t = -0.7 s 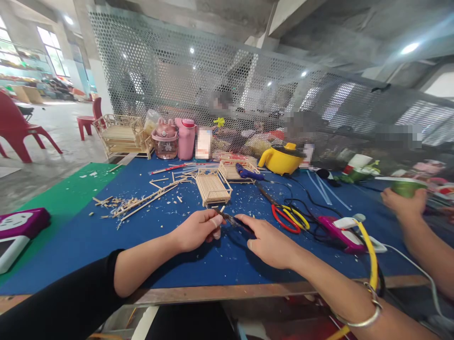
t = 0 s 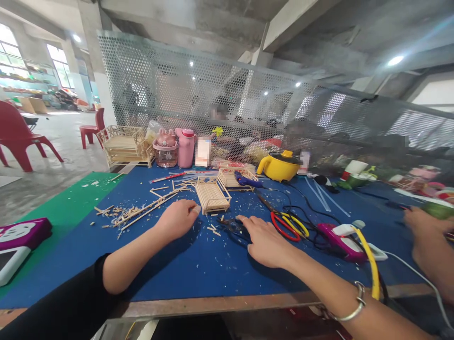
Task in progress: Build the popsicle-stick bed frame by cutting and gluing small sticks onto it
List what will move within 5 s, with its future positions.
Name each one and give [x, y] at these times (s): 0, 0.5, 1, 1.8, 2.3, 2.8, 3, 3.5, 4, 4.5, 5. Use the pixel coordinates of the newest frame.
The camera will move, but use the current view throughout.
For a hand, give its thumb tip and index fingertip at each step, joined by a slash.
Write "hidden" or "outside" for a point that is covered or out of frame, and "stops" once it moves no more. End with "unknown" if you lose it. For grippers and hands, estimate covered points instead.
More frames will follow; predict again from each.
blue-handled cutting pliers: [234, 228] [258, 213] [252, 211] stops
short wooden stick piece: hidden hidden hidden hidden [217, 227] [214, 210] stops
left hand: [200, 209]/[198, 219] [198, 208]/[199, 202] [199, 213]/[202, 201] [178, 185]/[180, 177] [200, 211]/[205, 200] [207, 211]/[210, 210] [208, 214]/[212, 211] [211, 210]/[212, 211] stops
right hand: [255, 245]/[239, 218] [256, 217]/[269, 203] [226, 214]/[217, 216] [221, 223]/[214, 226] [222, 227]/[212, 223] [222, 210]/[216, 211] [220, 211]/[214, 209] [218, 208]/[220, 202] [222, 211]/[215, 206] [223, 212]/[215, 208] [218, 225]/[216, 228]

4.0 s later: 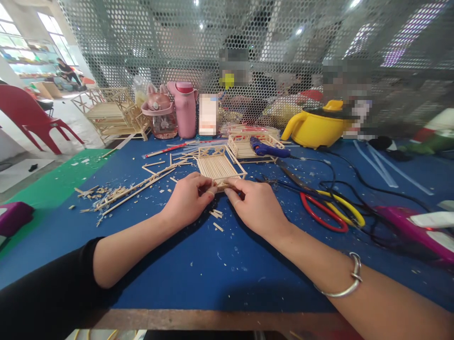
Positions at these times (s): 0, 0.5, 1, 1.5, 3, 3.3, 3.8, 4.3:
right hand: [228, 190]/[219, 183] [229, 191]/[219, 186] [223, 207]/[221, 212] [230, 181]/[225, 184] [221, 187]/[217, 185] [226, 184]/[218, 184] [226, 181]/[225, 177] [227, 181]/[226, 178]

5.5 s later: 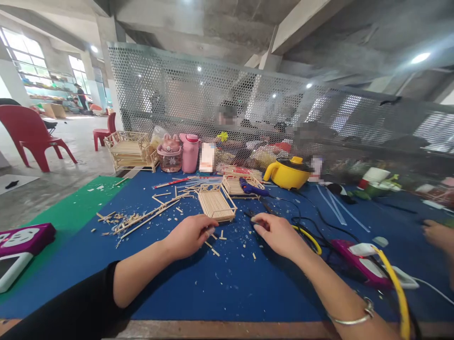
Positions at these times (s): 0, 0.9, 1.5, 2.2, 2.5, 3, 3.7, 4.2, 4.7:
blue-handled cutting pliers: [253, 218] [253, 218] [253, 218] [270, 225] [281, 217] [238, 218] [236, 216] [237, 232] [232, 233]
left hand: [212, 228]/[220, 227] [213, 233]/[218, 238] [219, 225]/[225, 226] [215, 220]/[213, 223] [217, 218]/[215, 223] [219, 220]/[219, 225] [219, 216]/[218, 221] [219, 215]/[218, 225] [218, 220]/[219, 228]
right hand: [255, 224]/[251, 222] [308, 245]/[291, 227] [258, 245]/[266, 217] [268, 239]/[286, 215] [275, 234]/[268, 217] [230, 234]/[229, 222] [229, 222]/[226, 215] [234, 240]/[229, 226] [230, 244]/[225, 228]

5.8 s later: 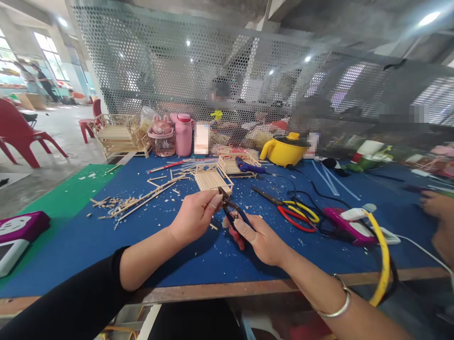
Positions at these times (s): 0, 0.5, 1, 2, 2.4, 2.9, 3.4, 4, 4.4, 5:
blue-handled cutting pliers: [233, 212] [241, 205] [234, 190] [230, 201] [233, 199] [230, 194] [235, 189] [236, 190] [237, 188] [227, 196]
short wooden stick piece: hidden hidden hidden hidden [217, 210] hidden hidden hidden hidden [214, 188]
left hand: [220, 196]/[219, 211] [208, 200]/[208, 206] [204, 206]/[206, 202] [206, 216]/[212, 206] [214, 210]/[215, 214] [221, 213]/[222, 216] [224, 210]/[223, 215] [227, 213]/[223, 217] [223, 206]/[220, 217] [213, 188]/[215, 201]
right hand: [231, 219]/[229, 232] [239, 214]/[240, 208] [244, 211]/[231, 189] [242, 212]/[225, 195] [241, 211]/[227, 192] [223, 207]/[221, 204] [226, 205]/[225, 201] [226, 204]/[225, 199] [228, 201]/[227, 199] [229, 205]/[223, 211]

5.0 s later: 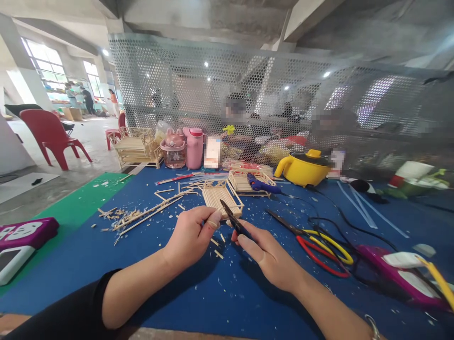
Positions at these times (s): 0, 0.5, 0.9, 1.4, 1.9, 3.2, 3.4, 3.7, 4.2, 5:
blue-handled cutting pliers: [235, 222] [233, 224] [238, 228] [237, 226] [237, 231] [240, 223] [238, 224] [240, 228] [241, 228] [270, 232]
left hand: [219, 212]/[220, 226] [219, 215]/[216, 230] [220, 218]/[218, 232] [224, 215]/[223, 232] [223, 219]/[220, 237] [222, 219]/[227, 225] [223, 221]/[224, 233] [224, 224]/[224, 233] [223, 219]/[225, 229] [217, 213]/[218, 228]
right hand: [236, 234]/[229, 239] [233, 239]/[224, 226] [241, 243]/[228, 232] [245, 247]/[233, 243] [242, 250]/[231, 246] [254, 251]/[235, 212] [252, 252]/[233, 213] [253, 252]/[231, 219] [251, 252]/[229, 221] [306, 256]/[274, 220]

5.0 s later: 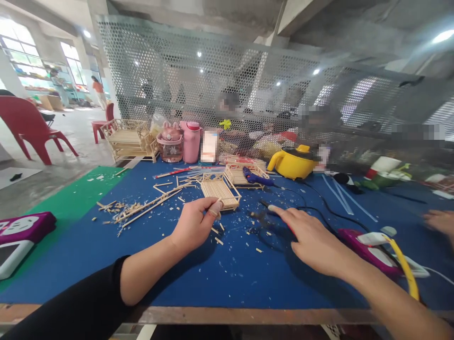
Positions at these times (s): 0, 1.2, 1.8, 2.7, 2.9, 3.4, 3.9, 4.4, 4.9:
blue-handled cutting pliers: [265, 220] [236, 215] [239, 213] [253, 204] [258, 228] [258, 222] [255, 230] stops
short wooden stick piece: [219, 200] [223, 205] [228, 207] [221, 203] [219, 199] [218, 197] [223, 205] [234, 221] [229, 211]
left hand: [220, 203]/[220, 216] [223, 209]/[224, 224] [227, 213]/[232, 218] [222, 207]/[227, 211] [219, 203]/[223, 209] [218, 202]/[222, 209] [224, 207]/[226, 218] [235, 220]/[238, 235] [225, 212]/[229, 222]
right hand: [297, 238]/[269, 209] [254, 246]/[225, 213] [259, 248]/[231, 209] [269, 242]/[245, 204] [295, 238]/[270, 207] [298, 237]/[272, 207] [290, 237]/[263, 202] [286, 235]/[263, 198] [295, 233]/[273, 193]

